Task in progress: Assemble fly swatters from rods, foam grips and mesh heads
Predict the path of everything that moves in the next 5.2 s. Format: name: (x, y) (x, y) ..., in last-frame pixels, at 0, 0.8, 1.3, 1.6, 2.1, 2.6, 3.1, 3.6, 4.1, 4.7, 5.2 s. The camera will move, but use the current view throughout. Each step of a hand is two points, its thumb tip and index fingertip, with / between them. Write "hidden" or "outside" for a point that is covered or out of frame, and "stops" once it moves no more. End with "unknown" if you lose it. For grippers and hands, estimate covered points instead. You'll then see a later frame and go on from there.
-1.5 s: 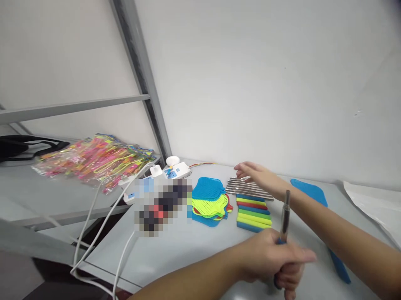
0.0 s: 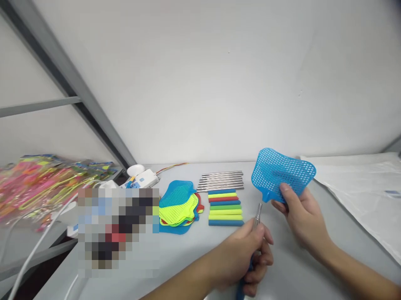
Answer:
blue mesh swatter head: (282, 175) (272, 184) (268, 179) (263, 184) (276, 172) (271, 176) (299, 157) (306, 158) (349, 132) (359, 116) (387, 106)
telescopic metal rod: (257, 222) (256, 224) (250, 222) (244, 230) (255, 217) (251, 220) (266, 206) (267, 208) (287, 198) (288, 191) (302, 184)
blue foam grip: (245, 279) (245, 264) (234, 258) (227, 277) (232, 276) (230, 276) (228, 277) (222, 277) (222, 279) (219, 279) (219, 279)
left hand: (264, 225)/(271, 242) (259, 223)/(264, 248) (254, 213)/(260, 231) (248, 207)/(257, 226) (255, 209)/(261, 230) (253, 208)/(256, 230) (259, 218)/(259, 238) (258, 220)/(259, 240) (260, 221)/(261, 246) (260, 216)/(255, 245) (262, 224)/(255, 249)
right hand: (282, 184)/(278, 185) (274, 190)/(277, 202) (267, 189)/(273, 203) (263, 191)/(269, 202) (278, 176)/(292, 195) (273, 179)/(284, 194) (270, 188)/(263, 202) (270, 190)/(264, 206) (305, 165)/(299, 182) (283, 184)/(273, 201) (302, 170)/(289, 181)

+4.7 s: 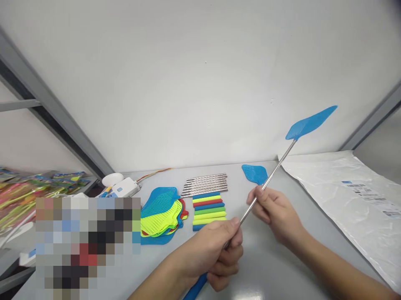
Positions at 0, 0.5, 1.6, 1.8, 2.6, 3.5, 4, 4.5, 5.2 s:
blue mesh swatter head: (310, 123) (328, 116) outside outside (400, 112) (369, 127) (370, 145) (320, 162) (272, 164)
telescopic metal rod: (262, 191) (273, 184) (304, 173) (310, 171) (303, 180) (293, 184) (288, 190) (259, 198) (231, 201)
blue foam grip: (197, 287) (199, 287) outside (193, 275) (200, 251) (206, 251) hidden hidden (183, 243)
left hand: (238, 218)/(233, 246) (240, 224)/(233, 250) (244, 234)/(235, 257) (237, 236)/(232, 257) (214, 201)/(225, 225) (230, 227)/(233, 250) (223, 225)/(223, 247) (216, 221)/(216, 242) (211, 212)/(213, 234)
right hand: (258, 185)/(250, 201) (274, 171)/(264, 181) (282, 169)/(283, 189) (298, 162)/(295, 178) (276, 182)/(259, 188) (281, 180)/(257, 181) (306, 164)/(286, 161) (297, 163)/(275, 162) (278, 166)/(257, 167)

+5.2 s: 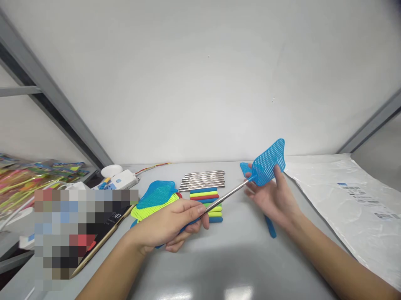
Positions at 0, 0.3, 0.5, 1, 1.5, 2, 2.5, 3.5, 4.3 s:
blue mesh swatter head: (269, 163) (264, 170) (259, 176) (272, 165) (236, 159) (245, 170) (243, 170) (216, 176) (216, 176)
telescopic metal rod: (227, 196) (220, 204) (218, 207) (246, 201) (244, 190) (250, 191) (249, 192) (238, 199) (238, 199)
blue foam grip: (179, 232) (180, 235) (179, 237) (221, 235) (258, 229) (268, 223) (266, 219) (242, 233) (242, 233)
telescopic metal rod: hidden hidden hidden hidden hidden hidden hidden (206, 177) (248, 151)
blue fly swatter: (263, 204) (263, 204) (263, 204) (263, 204) (266, 197) (266, 197) (264, 199) (257, 203) (257, 203)
left hand: (207, 205)/(207, 226) (211, 205)/(214, 229) (209, 206)/(213, 229) (232, 232)/(237, 249) (260, 228)/(253, 228) (265, 219)/(255, 220) (272, 239)/(264, 224) (210, 238)/(200, 232) (193, 229)/(193, 231)
right hand: (274, 164)/(254, 164) (272, 171)/(274, 186) (262, 179)/(267, 193) (280, 162)/(275, 164) (261, 176)/(267, 186) (261, 189)/(267, 199) (259, 191)/(265, 201) (192, 175)/(194, 176) (249, 146)/(258, 142)

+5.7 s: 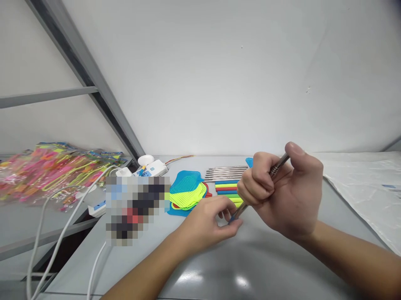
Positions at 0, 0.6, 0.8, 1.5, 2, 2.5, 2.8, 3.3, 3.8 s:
telescopic metal rod: (262, 185) (234, 205) (236, 200) (240, 202) (271, 164) (264, 167) (265, 165) (277, 158) (269, 158)
blue foam grip: (231, 222) (231, 223) (230, 224) (230, 225) (245, 204) (241, 206) (238, 205) (247, 202) (247, 201)
left hand: (238, 222)/(233, 219) (231, 226)/(230, 229) (229, 227)/(227, 230) (233, 228)/(230, 234) (241, 214)/(233, 230) (239, 216)/(234, 229) (236, 212)/(230, 228) (242, 220)/(231, 231) (238, 221)/(232, 232)
right hand: (284, 140)/(281, 189) (244, 173)/(241, 209) (241, 181)/(237, 212) (234, 184)/(243, 211) (272, 137)/(277, 166) (268, 141)/(268, 173) (268, 141)/(269, 173) (277, 136)/(281, 162) (263, 138)/(272, 159)

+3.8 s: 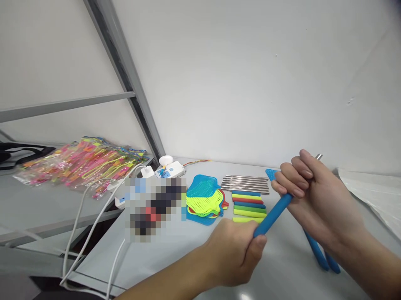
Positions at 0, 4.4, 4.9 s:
telescopic metal rod: (306, 175) outside outside
blue foam grip: (272, 217) (268, 298) (248, 291)
left hand: (262, 239)/(254, 250) (233, 262)/(253, 275) (252, 292)/(248, 295)

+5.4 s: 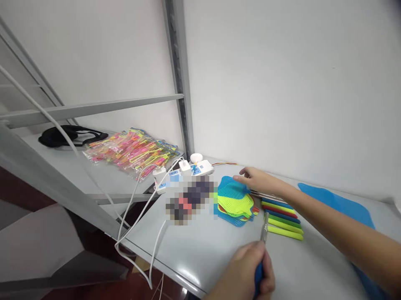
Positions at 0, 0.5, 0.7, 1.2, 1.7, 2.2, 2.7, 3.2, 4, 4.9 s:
telescopic metal rod: (265, 229) (251, 222) (260, 228) (272, 236) (273, 244) (280, 268) (365, 283) outside outside hidden
blue foam grip: (258, 277) (252, 265) (260, 281) (264, 295) outside outside outside outside hidden (284, 268)
blue mesh swatter head: (232, 187) (238, 176) (263, 172) (300, 195) (296, 199) (293, 211) outside hidden hidden hidden
left hand: (262, 243)/(268, 265) (251, 229)/(260, 255) (259, 236)/(270, 262) (276, 247)/(282, 270) (274, 248)/(278, 276) (281, 238)/(302, 264) (352, 299)/outside outside outside (281, 275)/(269, 289)
right hand: (235, 177)/(240, 177) (235, 173)/(240, 174) (266, 162)/(261, 165) (313, 195)/(300, 187) (304, 197)/(295, 189) (299, 210)/(290, 215) outside outside outside outside

